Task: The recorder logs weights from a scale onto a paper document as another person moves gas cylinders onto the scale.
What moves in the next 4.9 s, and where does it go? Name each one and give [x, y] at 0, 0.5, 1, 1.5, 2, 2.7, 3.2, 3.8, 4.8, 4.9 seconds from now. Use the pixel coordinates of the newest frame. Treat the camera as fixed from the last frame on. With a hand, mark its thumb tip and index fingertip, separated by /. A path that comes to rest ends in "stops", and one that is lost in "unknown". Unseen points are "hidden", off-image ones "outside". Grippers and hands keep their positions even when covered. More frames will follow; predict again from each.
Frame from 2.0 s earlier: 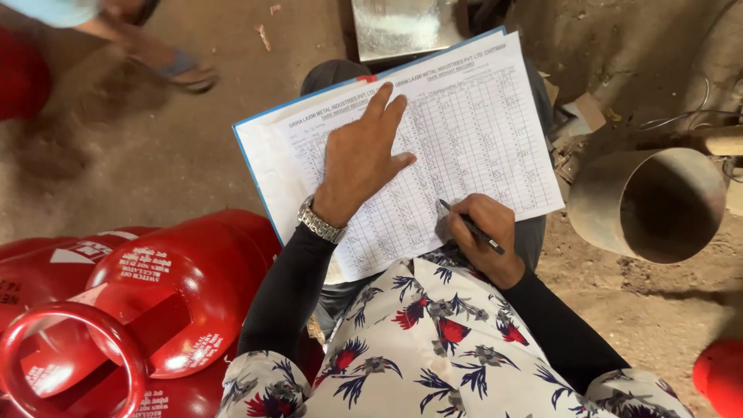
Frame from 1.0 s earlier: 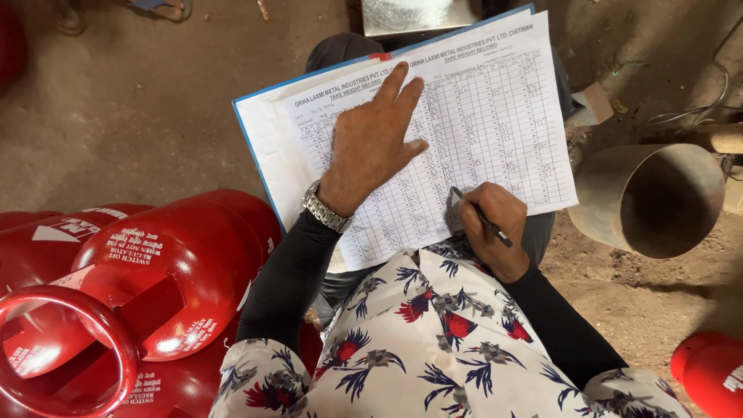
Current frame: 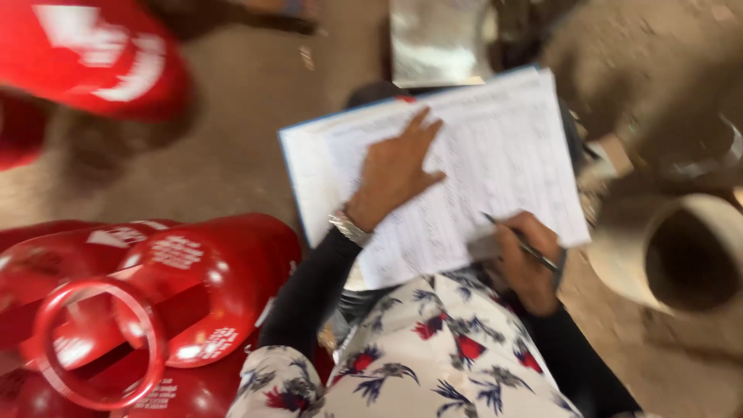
black pen: [521, 242] [518, 238] [499, 230] [491, 224] [495, 227] [478, 218] [402, 164] [414, 151] [407, 142] [392, 138]
small white chalk piece: hidden hidden hidden hidden hidden [440, 187] [456, 176] hidden [455, 60] [444, 104]
white weight record sheet: [453, 180] [434, 214] stops
red gas cylinder: [93, 56] [93, 56] outside outside outside outside stops
left hand: [441, 178]/[437, 123] [424, 140]/[403, 102] outside outside outside [442, 152]/[461, 160] [423, 160]/[434, 146] [429, 146]/[428, 155] [424, 133]/[423, 141] [408, 133]/[423, 130]
right hand: [502, 227]/[502, 230] [500, 223]/[501, 221] [488, 218]/[484, 217] [476, 209]/[476, 215] [478, 212]/[478, 217] [466, 205]/[469, 197] [455, 181]/[454, 172] outside [457, 65]/[457, 56] [447, 111]/[446, 100]

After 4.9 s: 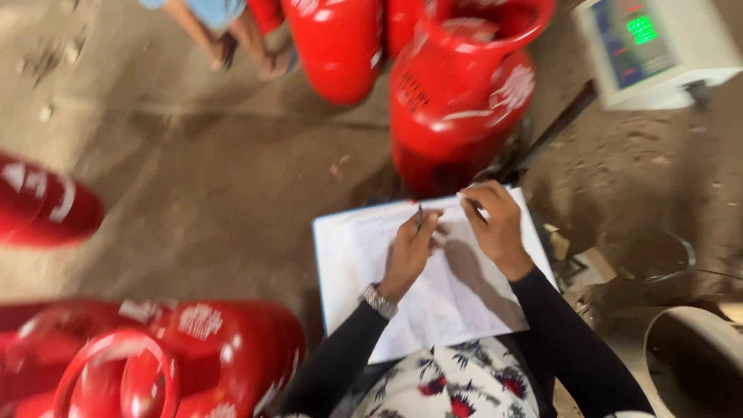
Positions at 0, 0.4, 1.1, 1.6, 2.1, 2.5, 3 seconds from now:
black pen: [419, 221] [445, 260] [479, 323] stops
white weight record sheet: [447, 276] [447, 276] [458, 243] [464, 240] stops
left hand: [432, 217]/[444, 216] [438, 234]/[473, 239] [445, 277]/[447, 220] [444, 287]/[447, 222] stops
right hand: [463, 201]/[462, 193] [445, 273]/[446, 258] [459, 316]/[460, 311] stops

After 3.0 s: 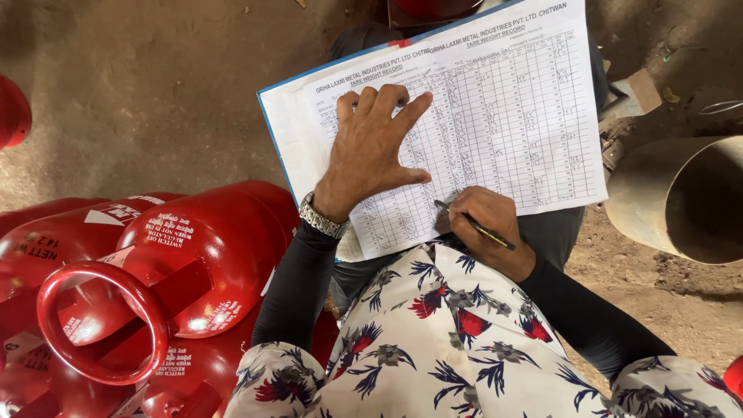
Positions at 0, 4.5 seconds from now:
white weight record sheet: [456, 129] [465, 184]
left hand: [431, 185]/[429, 100] outside
right hand: [453, 215]/[457, 215] [491, 119]/[494, 122]

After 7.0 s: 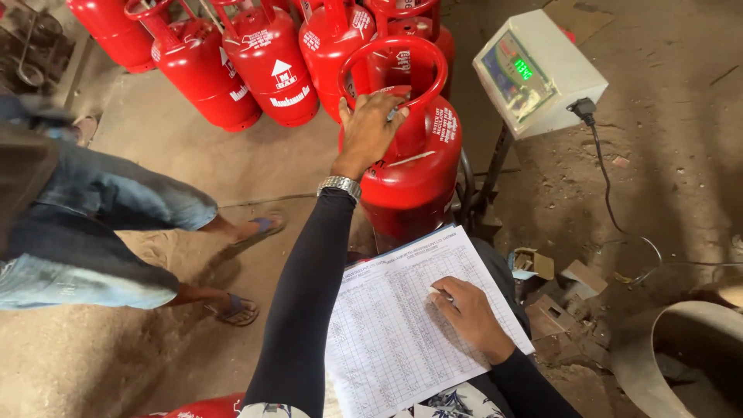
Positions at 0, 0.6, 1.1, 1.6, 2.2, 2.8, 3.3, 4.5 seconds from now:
black pen: [391, 115] [362, 264] [369, 276] [378, 279] [378, 281] [361, 275] [476, 351] [388, 353]
small white chalk piece: [434, 290] [435, 286] [463, 229] hidden hidden [402, 230] [443, 330] hidden
white weight record sheet: [416, 323] [416, 323] [416, 323] [416, 323] [416, 323] [416, 323] [416, 323] [393, 312]
red gas cylinder: [404, 149] [390, 157] [390, 157] [390, 157] [390, 157] [390, 157] [390, 157] hidden
left hand: [406, 112]/[403, 99] [375, 254]/[388, 261] [383, 267]/[387, 281] [390, 271]/[393, 283] [390, 272]/[392, 281] [373, 268]/[390, 267] [434, 332]/[441, 319] [327, 338]/[311, 309]
right hand: [432, 297]/[435, 293] [439, 293]/[434, 283] [463, 239]/[459, 225] [437, 148]/[437, 145] [431, 160]/[431, 156] [403, 236]/[404, 231] [459, 345]/[462, 339] [377, 359]/[364, 340]

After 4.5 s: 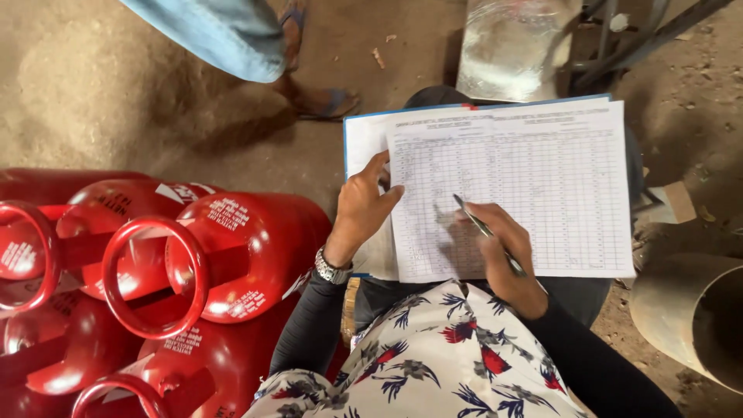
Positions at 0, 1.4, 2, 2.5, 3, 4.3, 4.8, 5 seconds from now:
black pen: [489, 235] [443, 224] [452, 229] [439, 236] [425, 233] [490, 182] [465, 153] [469, 158]
small white chalk piece: hidden hidden hidden hidden hidden hidden [605, 128] [660, 41]
white weight record sheet: [509, 192] [507, 189] [507, 207] [494, 209] stops
red gas cylinder: hidden [115, 169] [115, 169] outside outside outside stops
left hand: [400, 188]/[390, 150] [397, 189]/[386, 151] [403, 186]/[381, 139] outside outside [491, 158]/[507, 162] [486, 150]/[492, 153] [491, 155]/[493, 160]
right hand: [476, 236]/[461, 210] [423, 211]/[427, 215] [429, 215]/[431, 220] [414, 233]/[423, 236] [404, 225]/[408, 232] [498, 195]/[508, 167] [599, 139]/[598, 130] [660, 45]/[659, 43]

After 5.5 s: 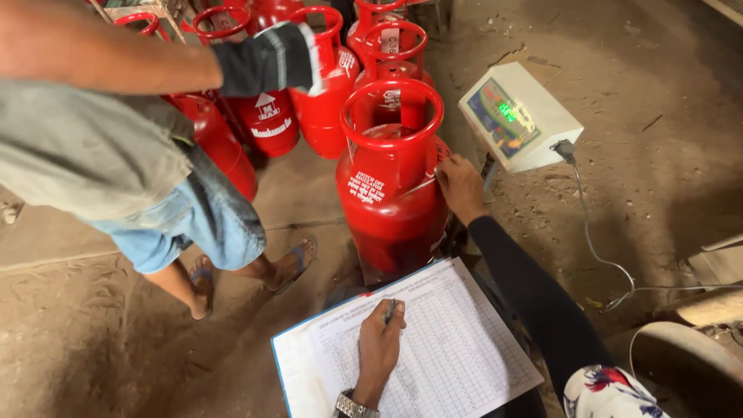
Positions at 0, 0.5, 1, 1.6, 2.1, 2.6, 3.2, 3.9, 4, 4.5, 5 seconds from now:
black pen: [389, 312] [378, 302] [426, 346] [411, 348] [562, 313] [472, 335] [473, 335] [473, 330] [473, 331] [471, 327] [416, 304]
small white chalk piece: [440, 227] [426, 252] [391, 339] hidden hidden hidden hidden hidden hidden [395, 306] hidden
white weight record sheet: [420, 351] [420, 351] [420, 351] [427, 322] [412, 324] [416, 319] [413, 317] [414, 316] [415, 316] [421, 319] [421, 319]
left hand: [400, 304]/[404, 309] [389, 295]/[401, 294] [383, 339]/[393, 331] [327, 353]/[316, 339] [344, 333]/[332, 314] [405, 305]/[391, 273] [404, 303]/[390, 273] [406, 303]/[392, 272] [406, 303]/[392, 273] [421, 302]/[411, 286] [427, 296]/[439, 294]
right hand: [438, 171]/[438, 169] [429, 254]/[428, 250] [413, 349]/[421, 340] [399, 389]/[401, 351] [524, 314]/[538, 299] [454, 326]/[454, 322] [457, 325]/[459, 328] [459, 320]/[461, 325] [460, 321]/[461, 325] [454, 320]/[456, 316] [433, 308]/[432, 299]

